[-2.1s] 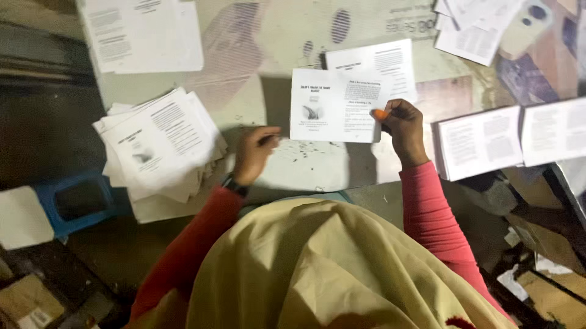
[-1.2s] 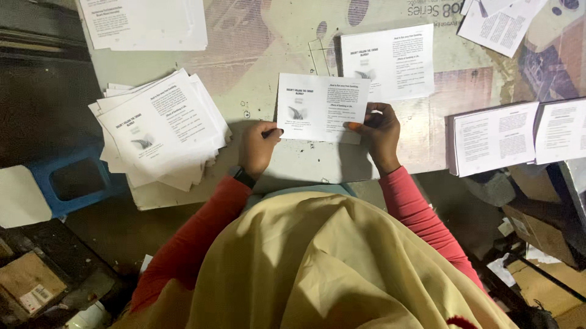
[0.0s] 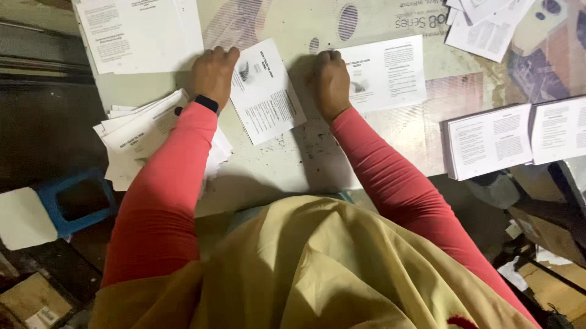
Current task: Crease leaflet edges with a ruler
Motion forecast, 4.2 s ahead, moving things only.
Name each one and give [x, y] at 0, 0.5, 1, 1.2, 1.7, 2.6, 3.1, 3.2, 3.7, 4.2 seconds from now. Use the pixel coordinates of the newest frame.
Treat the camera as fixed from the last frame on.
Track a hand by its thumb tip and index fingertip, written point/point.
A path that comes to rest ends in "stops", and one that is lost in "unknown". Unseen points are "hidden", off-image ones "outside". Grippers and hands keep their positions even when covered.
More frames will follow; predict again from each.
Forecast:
white printed leaflet: [261, 91] [261, 92] [261, 93] [262, 93] [260, 93] [263, 89] [138, 129] [147, 136] [158, 149] [158, 149]
white printed leaflet: [380, 73] [380, 73] [380, 73] [380, 73] [380, 73] [380, 73] [380, 73] [379, 81] [397, 85] [340, 101]
clear plastic ruler: [311, 78] [292, 73] [292, 105] [296, 109] [295, 119] [303, 118] [318, 109] stops
left hand: [215, 66]/[230, 57] [215, 67]/[244, 48] [216, 68]/[243, 49] [215, 67]/[244, 50] [216, 65]/[243, 48] [221, 59]/[238, 35] [99, 169]/[106, 167] [118, 182]/[108, 167] [147, 155]/[144, 145] [297, 141]/[295, 133]
right hand: [315, 68]/[322, 72] [284, 60]/[282, 55] [304, 110]/[293, 105] [310, 120]/[304, 121] [300, 129]/[298, 127] [321, 119]/[314, 110] [402, 72]/[429, 56] [412, 80]/[422, 76] [432, 92]/[445, 97] [379, 102]/[389, 103]

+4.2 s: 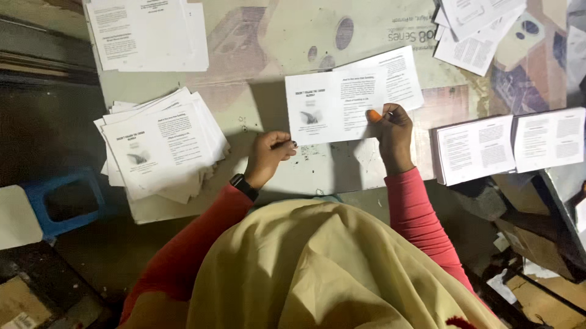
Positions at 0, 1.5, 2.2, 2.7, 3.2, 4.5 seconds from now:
white printed leaflet: [334, 106] [285, 104] [269, 102] [268, 107] stops
left hand: [293, 144]/[291, 136] [242, 113]/[241, 112] [263, 140]/[259, 120] [267, 140]/[259, 126] [256, 130]/[261, 124] [259, 140]/[263, 127]
right hand: [371, 109]/[381, 110] [359, 156]/[362, 137] [292, 99]/[300, 80] [261, 87]/[246, 58] [259, 86]/[243, 73] [244, 99]/[230, 67]

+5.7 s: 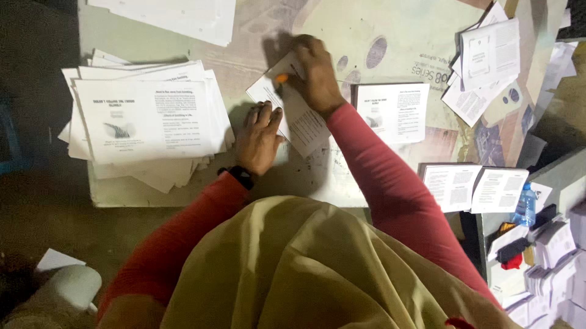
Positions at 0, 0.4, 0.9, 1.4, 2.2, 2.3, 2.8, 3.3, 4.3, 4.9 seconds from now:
white printed leaflet: [291, 105] [287, 106] [275, 111] [275, 112] [272, 114] [272, 112] [271, 111] [273, 111] [286, 132] [128, 114]
clear plastic ruler: hidden hidden [357, 161] [335, 156] [327, 71] [322, 80] [307, 134] [310, 111] hidden [360, 169]
left hand: [281, 139]/[279, 111] [275, 124]/[276, 107] [269, 140]/[263, 92] [273, 148]/[296, 91] [269, 155]/[285, 89] [271, 148]/[287, 85] [271, 153]/[289, 85] [277, 150]/[291, 86] [282, 103]/[282, 92] [90, 116]/[73, 101]
right hand: [279, 77]/[286, 44] [311, 105]/[322, 93] [348, 163]/[358, 155] [333, 157]/[340, 152] [336, 63]/[338, 60] [331, 73]/[331, 69] [313, 148]/[312, 147] [318, 113]/[315, 114] [413, 138]/[429, 133] [426, 136]/[439, 138]

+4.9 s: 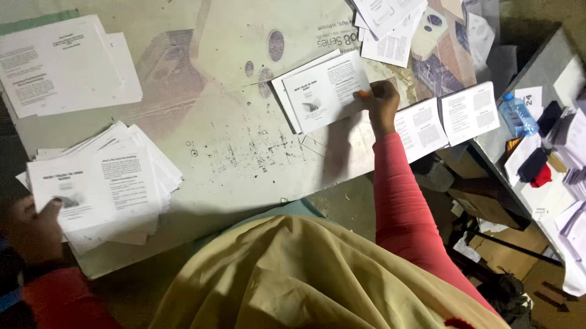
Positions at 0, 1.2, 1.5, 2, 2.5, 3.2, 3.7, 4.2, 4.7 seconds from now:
white printed leaflet: [325, 90] [312, 94] [257, 106] [221, 101] [221, 109] [222, 114] [221, 113] [228, 104] [227, 105]
left hand: [57, 204]/[39, 197] [260, 128]/[261, 118] [215, 124]/[212, 118] [192, 136]/[195, 128] [209, 152]/[215, 134] [198, 147]/[201, 140] [181, 124]/[183, 120] [183, 120]/[186, 121] [181, 115]/[185, 118]
right hand: [359, 93]/[371, 89] [350, 98]/[351, 99] [286, 108]/[301, 95] [239, 119]/[236, 110] [196, 117]/[175, 104] [182, 109]/[179, 107] [180, 99]/[177, 81] [188, 133]/[187, 113] [186, 130]/[189, 112]

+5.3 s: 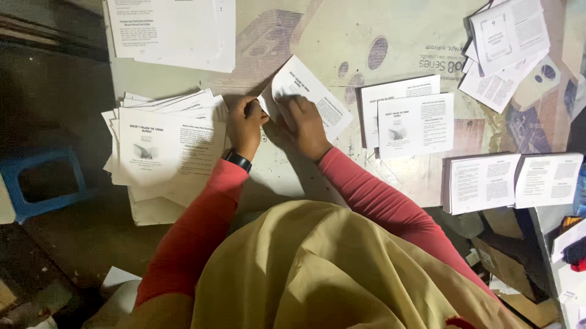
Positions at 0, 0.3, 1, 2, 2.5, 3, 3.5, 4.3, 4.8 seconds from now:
white printed leaflet: [307, 101] [305, 101] [302, 100] [301, 102] [301, 101] [302, 102] [296, 105] [296, 118] [293, 119]
clear plastic ruler: [385, 171] [385, 171] hidden hidden hidden hidden hidden [385, 169] [329, 135]
left hand: [255, 103]/[258, 100] [255, 103]/[254, 107] [268, 126]/[268, 112] [274, 119]/[271, 96] [274, 122]/[273, 97] [272, 122]/[273, 95] [271, 121]/[276, 96] [291, 150]/[293, 96] [294, 150]/[305, 89]
right hand: [277, 126]/[280, 104] [278, 124]/[274, 116] [270, 112]/[266, 97] [274, 119]/[277, 111] [275, 116]/[278, 112] [275, 117]/[277, 111] [326, 112]/[324, 105] [381, 172]/[385, 165] [333, 131]/[335, 130]

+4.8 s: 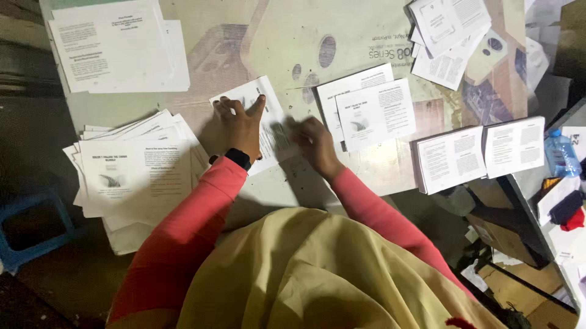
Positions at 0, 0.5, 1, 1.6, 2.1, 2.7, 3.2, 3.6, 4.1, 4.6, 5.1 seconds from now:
white printed leaflet: [254, 125] [252, 122] [252, 120] [256, 120] [254, 121] [257, 123] [222, 129] [121, 175] [135, 179] stops
white printed leaflet: [375, 114] [375, 114] [375, 114] [375, 114] [375, 114] [375, 114] [375, 114] [386, 119] [370, 124] [355, 126] [328, 131]
clear plastic ruler: [288, 135] [277, 86] [275, 88] [295, 159] [266, 88] [297, 73] stops
left hand: [261, 155]/[260, 95] [258, 157]/[253, 96] [261, 153]/[251, 93] [261, 154]/[252, 94] [264, 152]/[240, 93] [239, 112]/[226, 80] [185, 122]/[179, 124] [86, 188]/[71, 177] [134, 170]/[124, 156] [275, 164]/[275, 149] [275, 146]/[274, 136]
right hand: [293, 131]/[294, 130] [274, 70]/[275, 80] [277, 85]/[276, 86] [299, 154]/[306, 165] [263, 78]/[262, 77] [298, 76]/[304, 64] [402, 114]/[425, 90] [411, 115]/[430, 109] [400, 130]/[412, 123] [387, 134]/[402, 122] [357, 141]/[369, 137]

